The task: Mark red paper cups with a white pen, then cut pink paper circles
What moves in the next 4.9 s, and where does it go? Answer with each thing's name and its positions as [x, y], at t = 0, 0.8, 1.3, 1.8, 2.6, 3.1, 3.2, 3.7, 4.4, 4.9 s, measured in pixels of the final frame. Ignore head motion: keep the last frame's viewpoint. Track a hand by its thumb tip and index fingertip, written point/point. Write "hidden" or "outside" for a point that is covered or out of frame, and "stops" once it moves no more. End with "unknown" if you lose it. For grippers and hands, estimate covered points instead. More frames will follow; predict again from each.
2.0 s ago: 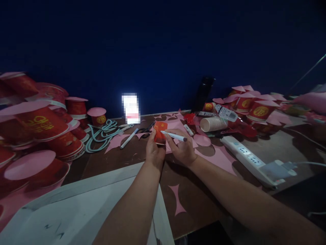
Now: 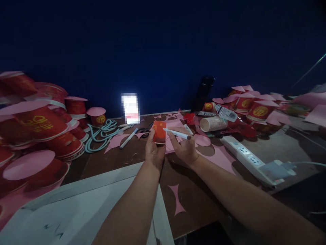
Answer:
right hand: [170, 134]/[167, 129] [169, 134]/[166, 130] [170, 134]/[167, 130] [171, 133]/[168, 130] [170, 133]/[168, 128] [170, 132]/[168, 128] [170, 133]/[167, 129] [168, 134]/[166, 130] [168, 135]/[165, 131] [172, 128]/[172, 124]

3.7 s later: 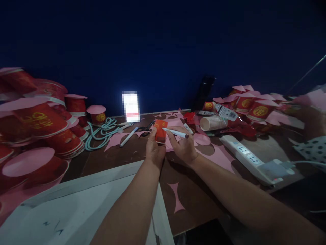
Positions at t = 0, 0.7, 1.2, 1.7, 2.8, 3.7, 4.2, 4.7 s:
white marker pen: [176, 133] [174, 133] [179, 129] [178, 129] [185, 129] [181, 130] stops
left hand: [156, 128]/[156, 124] [155, 128]/[157, 126] [155, 127]/[157, 126] [159, 126]/[163, 124] [161, 128]/[161, 126] stops
right hand: [168, 133]/[166, 129] [168, 134]/[165, 130] [172, 126]/[172, 123] [170, 130]/[169, 123] [177, 130]/[175, 120] [174, 131]/[170, 124] stops

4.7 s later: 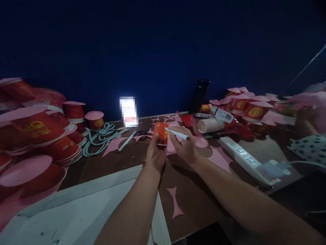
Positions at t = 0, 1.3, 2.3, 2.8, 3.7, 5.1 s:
white marker pen: [177, 133] [177, 134] [176, 135] [175, 136] [175, 136] [185, 133]
left hand: [160, 133]/[160, 131] [159, 133]/[160, 131] [159, 133]/[160, 131] [159, 133]/[159, 131] [158, 134]/[158, 131] [167, 135]/[165, 131]
right hand: [171, 134]/[167, 128] [170, 134]/[167, 129] [169, 135]/[166, 130] [169, 136]/[165, 132] [168, 137]/[165, 134] [178, 129]/[176, 119]

